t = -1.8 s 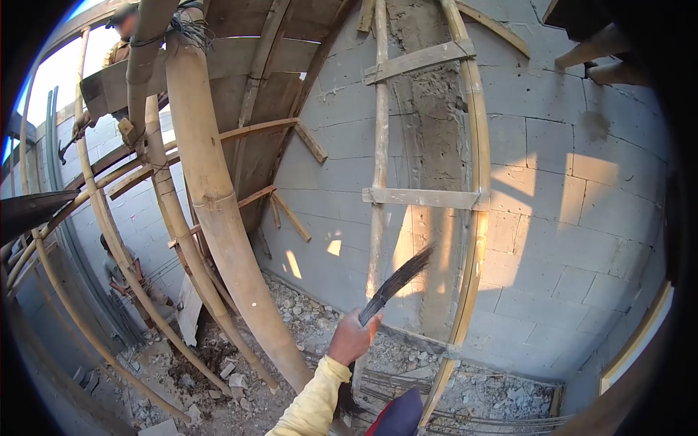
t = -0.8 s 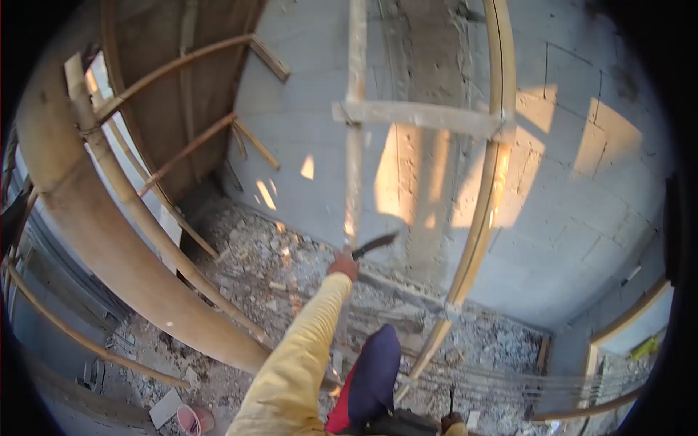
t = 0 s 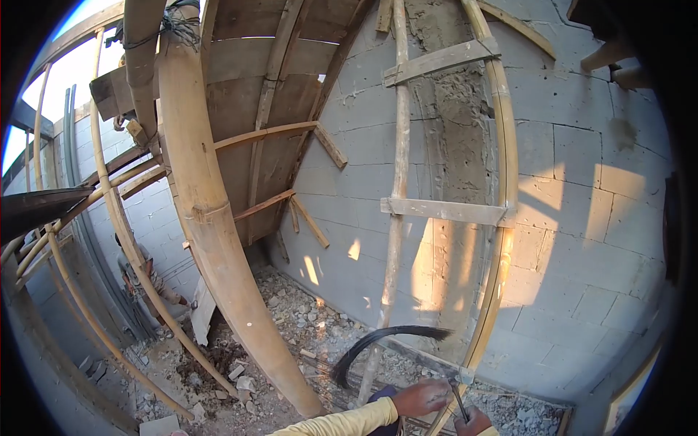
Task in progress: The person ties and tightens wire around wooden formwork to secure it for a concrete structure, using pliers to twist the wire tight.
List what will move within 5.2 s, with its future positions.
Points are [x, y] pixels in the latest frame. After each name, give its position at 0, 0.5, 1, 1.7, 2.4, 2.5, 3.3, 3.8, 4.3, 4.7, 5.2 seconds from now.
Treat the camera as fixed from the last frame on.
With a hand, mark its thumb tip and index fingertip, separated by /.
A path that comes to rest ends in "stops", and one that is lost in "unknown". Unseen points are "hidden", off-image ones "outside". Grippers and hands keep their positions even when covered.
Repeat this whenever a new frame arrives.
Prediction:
metal pincer pliers: [460, 401] [486, 389] [500, 348] [430, 188] [427, 197] [425, 196] [433, 203] [444, 194] [448, 199] [449, 192] [455, 188]
thin length of tie wire: hidden [435, 364] [432, 331] hidden hidden hidden [394, 230] [390, 219] [400, 221] [403, 214] [403, 215]
left hand: [447, 393]/[447, 383] [399, 348]/[409, 353] [345, 343]/[357, 346] [362, 300]/[370, 297] [365, 369]/[367, 373] [366, 372]/[370, 378] [381, 269]/[381, 276] [351, 261]/[346, 268] [351, 261]/[346, 265] [361, 239]/[360, 250] [359, 234]/[361, 242]
right hand: [454, 414]/[461, 411] [471, 392]/[469, 397] [483, 352]/[483, 355] [446, 201]/[450, 191] [446, 202]/[445, 191] [445, 202]/[444, 191] [445, 203]/[449, 198] [444, 193]/[450, 196] [448, 202]/[450, 197] [447, 198]/[455, 196] [447, 195]/[455, 201]

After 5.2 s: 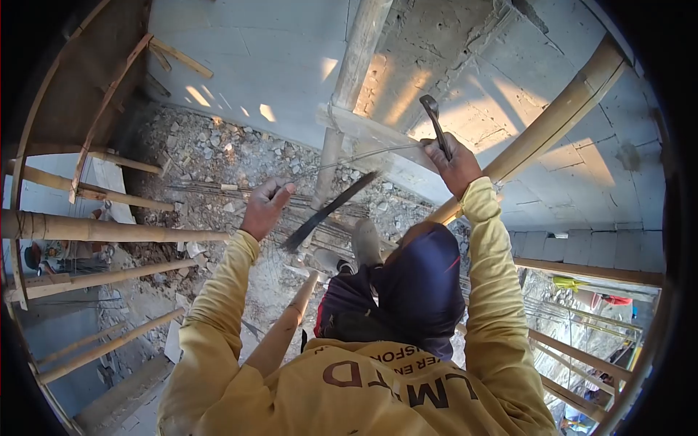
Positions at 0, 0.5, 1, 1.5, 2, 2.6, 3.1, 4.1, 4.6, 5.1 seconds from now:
metal pincer pliers: [440, 133] [436, 145] [314, 57] outside hidden hidden hidden hidden hidden hidden
thin length of tie wire: [354, 158] [362, 161] [279, 75] [128, 11] hidden hidden hidden hidden hidden hidden
left hand: [292, 187]/[292, 185] [304, 199]/[305, 184] [278, 85]/[282, 72] [67, 59]/[83, 63] unknown
right hand: [428, 149]/[434, 148] [429, 153]/[438, 155] [302, 78]/[323, 72] outside unknown

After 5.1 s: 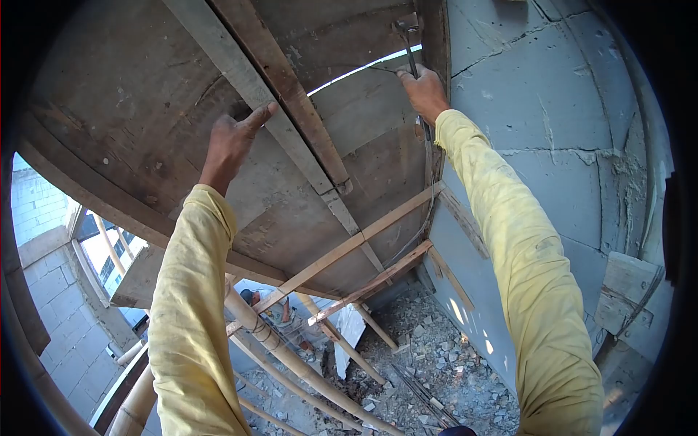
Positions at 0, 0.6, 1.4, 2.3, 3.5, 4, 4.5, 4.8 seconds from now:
metal pincer pliers: [411, 61] [388, 38] [350, 57] [310, 53] [334, 73] [344, 75] [336, 62] [331, 52]
thin length of tie wire: [349, 72] [334, 57] [319, 80] [296, 92] [302, 82] [301, 81] [302, 76] [304, 70]
left hand: [274, 107]/[263, 113] [271, 110]/[258, 111] [272, 111]/[258, 114] [236, 97]/[249, 115] [223, 128]/[222, 125] [237, 127]/[236, 134] [233, 133]/[235, 139] [228, 142]/[226, 149]
right hand: [400, 70]/[404, 69] [384, 53]/[394, 46] [347, 74]/[355, 70] [313, 66]/[313, 60] [322, 87]/[324, 85] [327, 92]/[329, 98] [326, 82]/[328, 87] [328, 73]/[333, 73]

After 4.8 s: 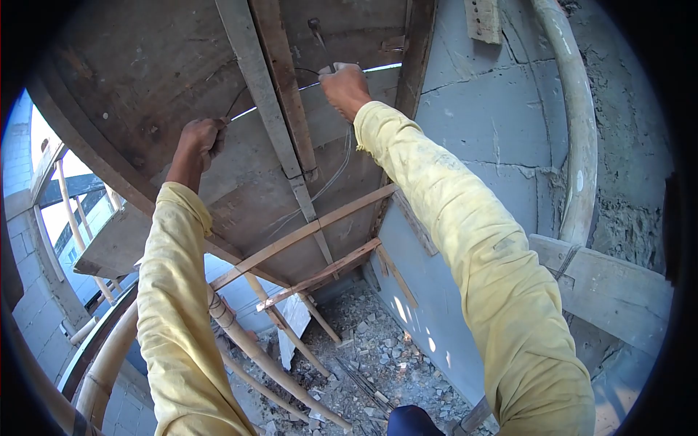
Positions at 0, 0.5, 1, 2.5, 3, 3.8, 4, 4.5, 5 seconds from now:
metal pincer pliers: [328, 59] [321, 75] [314, 111] [282, 93] [300, 95] [389, 232] [395, 289] [417, 317] [319, 135]
thin length of tie wire: [303, 70] [290, 95] [284, 114] [256, 123] [282, 110] [294, 97] [284, 98] [270, 99] [261, 112]
left hand: [224, 118]/[222, 125] [247, 111]/[251, 115] [275, 90]/[286, 94] [258, 97]/[259, 98] [284, 111]/[291, 104] [307, 102]/[318, 116] [290, 111]/[295, 127] [250, 119]/[252, 130] [258, 157]/[255, 159]
right hand: [322, 76]/[325, 76] [309, 89]/[309, 92] [286, 113]/[283, 113] [299, 97]/[294, 85] [294, 109]/[291, 102] [373, 226]/[372, 234] [380, 291]/[386, 301] [410, 316]/[413, 314] [320, 164]/[324, 134]

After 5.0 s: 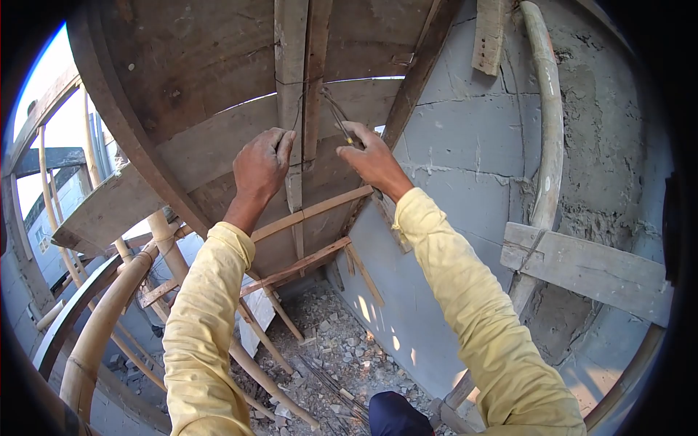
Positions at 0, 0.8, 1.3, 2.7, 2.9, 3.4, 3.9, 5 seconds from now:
metal pincer pliers: [345, 126] [332, 123] [322, 127] [326, 130] [338, 124] [336, 121] [338, 122] [327, 131]
thin length of tie wire: [301, 96] [307, 93] [303, 91] [317, 88] [322, 87] [320, 89] [317, 88] [313, 92]
left hand: [292, 135]/[284, 137] [300, 146]/[292, 147] [277, 131]/[274, 109] [310, 69]/[322, 72] [310, 71]/[321, 74] [308, 72]/[321, 73] stops
right hand: [344, 151]/[346, 127] [340, 143]/[351, 133] [325, 146]/[332, 136] [322, 152]/[326, 142] [338, 148]/[356, 135] [335, 152]/[345, 140] [347, 140]/[346, 138] [331, 143]/[326, 151]

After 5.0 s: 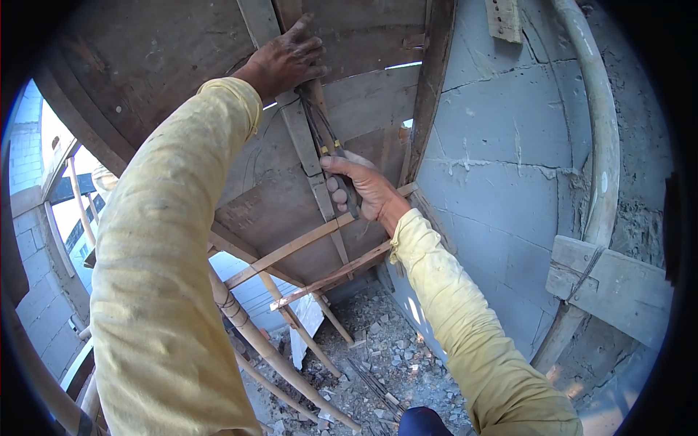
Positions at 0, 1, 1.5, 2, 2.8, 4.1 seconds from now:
metal pincer pliers: [326, 140] [329, 135] [323, 141] [338, 131] [345, 132] [345, 141]
left hand: [296, 73]/[317, 68] [300, 73]/[317, 68] [307, 75]/[320, 66] [311, 103]/[313, 126] [332, 88]/[333, 100] [330, 91]/[340, 100]
right hand: [330, 154]/[329, 162] [342, 149]/[343, 162] [333, 152]/[326, 170] [348, 154]/[362, 144] [338, 154]/[352, 168] [341, 158]/[349, 175]

